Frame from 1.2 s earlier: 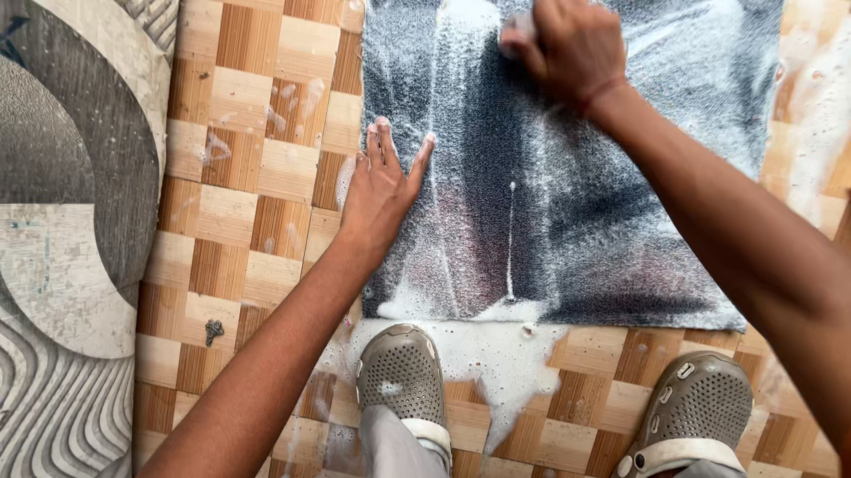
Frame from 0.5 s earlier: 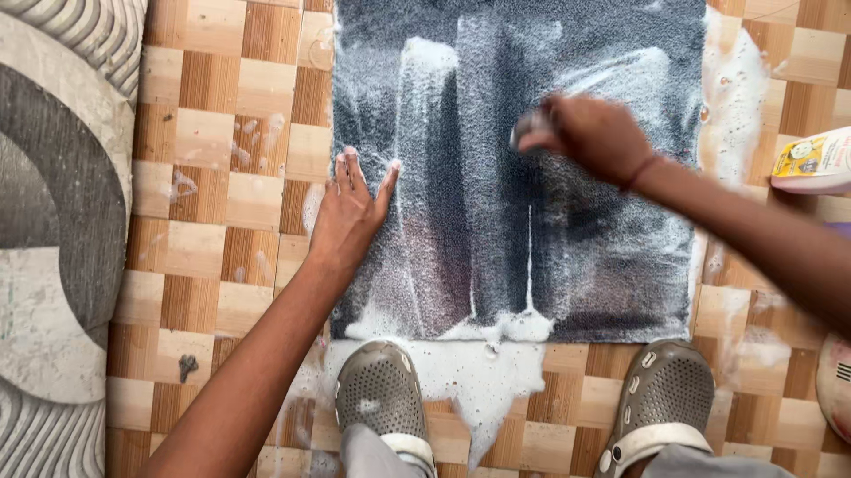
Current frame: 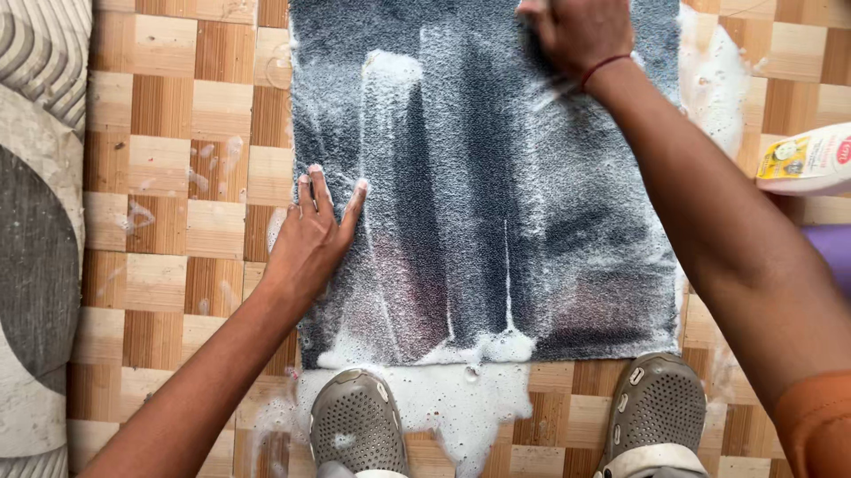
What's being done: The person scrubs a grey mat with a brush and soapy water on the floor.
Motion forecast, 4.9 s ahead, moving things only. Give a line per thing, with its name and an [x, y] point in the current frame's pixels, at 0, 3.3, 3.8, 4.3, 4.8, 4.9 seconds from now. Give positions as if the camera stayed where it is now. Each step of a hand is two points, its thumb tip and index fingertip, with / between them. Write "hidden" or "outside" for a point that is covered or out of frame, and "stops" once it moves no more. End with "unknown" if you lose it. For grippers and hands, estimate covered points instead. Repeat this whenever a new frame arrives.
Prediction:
grey scrub brush with white bristles: [569, 24] hidden [548, 234] [632, 142] [605, 302] [605, 270]

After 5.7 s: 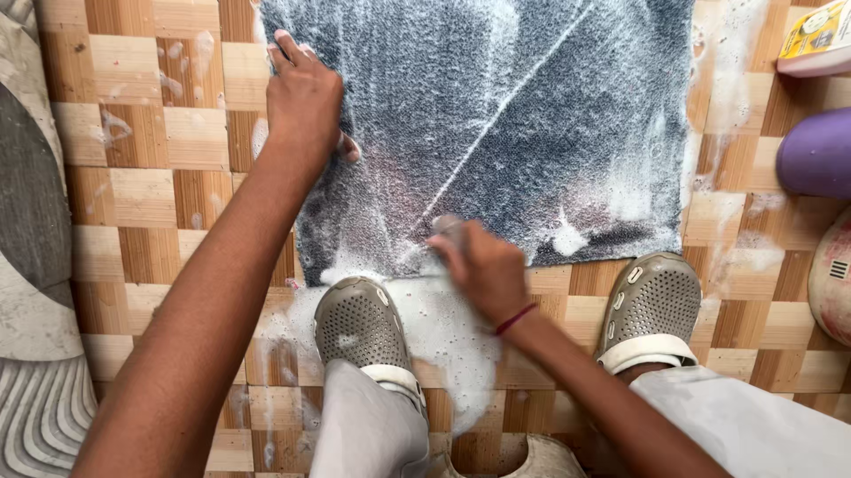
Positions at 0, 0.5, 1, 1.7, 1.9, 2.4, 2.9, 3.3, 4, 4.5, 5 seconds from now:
grey scrub brush with white bristles: [461, 247] [481, 222] [570, 204] [353, 239] [576, 204] [454, 215] [623, 135] [447, 160] [636, 111] [292, 207] [613, 32]
left hand: [352, 162]/[300, 62] [351, 158]/[298, 49] [325, 131]/[306, 46] [363, 157]/[308, 47] [359, 161]/[303, 47] [360, 166]/[295, 51] [357, 166]/[297, 47] [349, 163]/[288, 49] [306, 124]/[296, 52] [285, 82]/[302, 67] [281, 58]/[277, 62]
right hand: [435, 245]/[444, 233] [465, 205]/[470, 205] [554, 175]/[564, 179] [326, 232]/[344, 219] [564, 184]/[568, 207] [435, 200]/[444, 197] [591, 100]/[613, 113] [436, 144]/[440, 144] [621, 71]/[645, 85] [248, 208]/[246, 199] outside/[626, 2]

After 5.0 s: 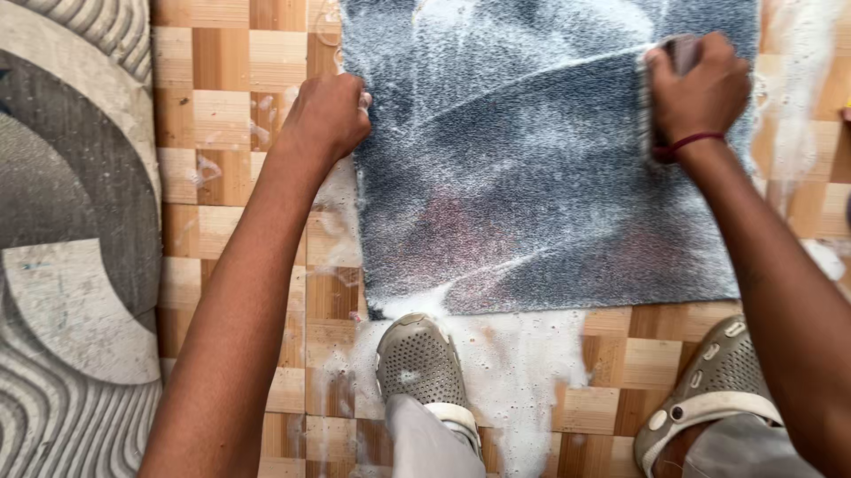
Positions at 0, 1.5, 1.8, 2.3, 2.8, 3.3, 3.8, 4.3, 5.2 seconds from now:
grey scrub brush with white bristles: [669, 88] [419, 125] [730, 116] [425, 221] [761, 199] [386, 280] [723, 253] [357, 276] [387, 294]
right hand: [663, 55]/[683, 61] [406, 126]/[416, 107] [713, 75]/[743, 88] [400, 208]/[405, 219] [754, 153]/[783, 163] [340, 281]/[345, 273] [710, 213]/[729, 223] [338, 267]/[352, 260] [335, 299]/[342, 278]

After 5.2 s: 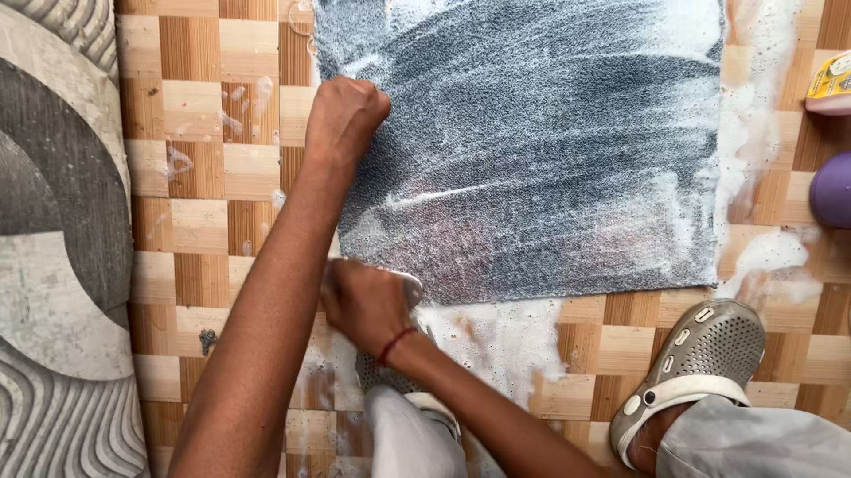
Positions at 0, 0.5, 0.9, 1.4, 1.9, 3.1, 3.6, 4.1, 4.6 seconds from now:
grey scrub brush with white bristles: [380, 283] [747, 228] [445, 186] [615, 153] [536, 189] [358, 243] [700, 98] [385, 206] [640, 120]
left hand: [342, 96]/[352, 110] [345, 94]/[355, 110] [334, 93]/[347, 112] [355, 91]/[361, 105] [337, 87]/[348, 104] [345, 95]/[352, 109] [346, 94]/[354, 106] [342, 89]/[348, 104] [339, 84]/[415, 62]
right hand: [328, 288]/[335, 268] [760, 189]/[769, 212] [368, 222]/[411, 193] [614, 100]/[611, 126] [519, 178]/[533, 184] [332, 240]/[348, 230] [678, 63]/[702, 88] [371, 205]/[384, 188] [623, 79]/[645, 106]

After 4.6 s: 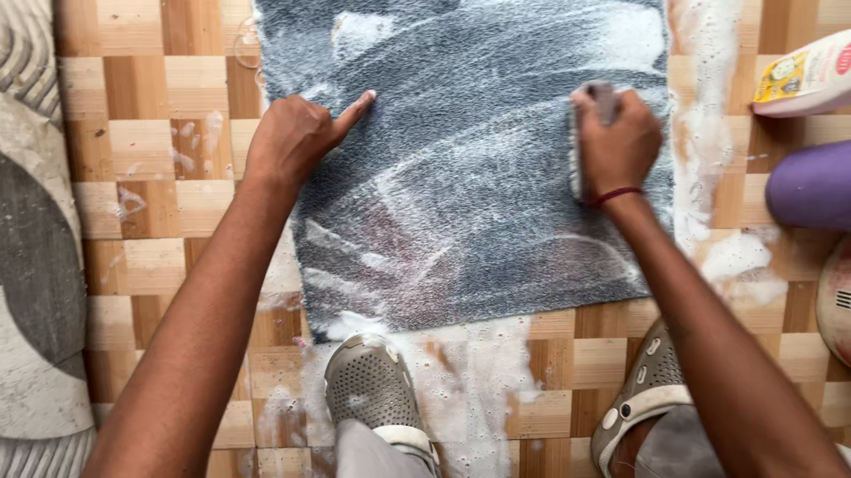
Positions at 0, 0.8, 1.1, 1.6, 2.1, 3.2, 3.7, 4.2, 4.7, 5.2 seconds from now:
grey scrub brush with white bristles: [593, 135] [688, 67] [434, 112] [653, 6] outside [425, 296] [529, 235] [627, 206] [652, 192] [609, 193]
left hand: [293, 119]/[368, 93] [284, 114]/[336, 83] [277, 111]/[301, 80] [284, 158]/[281, 80] [278, 150]/[271, 93] [258, 116]/[254, 84] [318, 237]/[356, 184] [629, 178]/[619, 160] [494, 121]/[483, 122] [474, 248]/[472, 105]
right hand: [573, 97]/[597, 121] [650, 40]/[683, 56] [424, 93]/[426, 107] outside outside [385, 326]/[384, 303] [518, 257]/[515, 242] [608, 236]/[595, 228] [604, 219]/[614, 197] [563, 203]/[600, 191]

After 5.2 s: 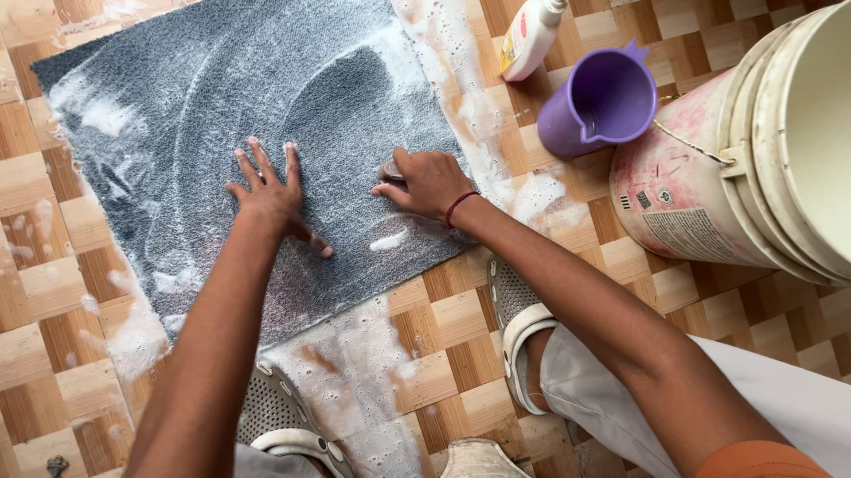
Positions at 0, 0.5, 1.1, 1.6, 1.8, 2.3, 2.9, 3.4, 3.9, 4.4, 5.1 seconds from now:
grey scrub brush with white bristles: [410, 175] [386, 170] [366, 90] [400, 258] [402, 248] [407, 245] [402, 215] [359, 148] [360, 183] [371, 197] [361, 227]
left hand: [327, 252]/[289, 143] [337, 257]/[291, 147] [341, 257]/[293, 147] [343, 263]/[299, 149] [346, 263]/[298, 150] [351, 256]/[302, 170] [332, 246]/[297, 202] [329, 242]/[297, 203] [318, 239]/[296, 206] [284, 232]/[281, 206] [267, 233]/[250, 205]
right hand: [376, 193]/[405, 177] [353, 191]/[379, 169] [324, 107]/[357, 97] [366, 285]/[392, 259] [362, 280]/[389, 254] [369, 269]/[396, 246] [368, 248]/[397, 233] [340, 177]/[351, 153] [350, 200]/[362, 163] [377, 215]/[387, 183] [363, 240]/[366, 206]

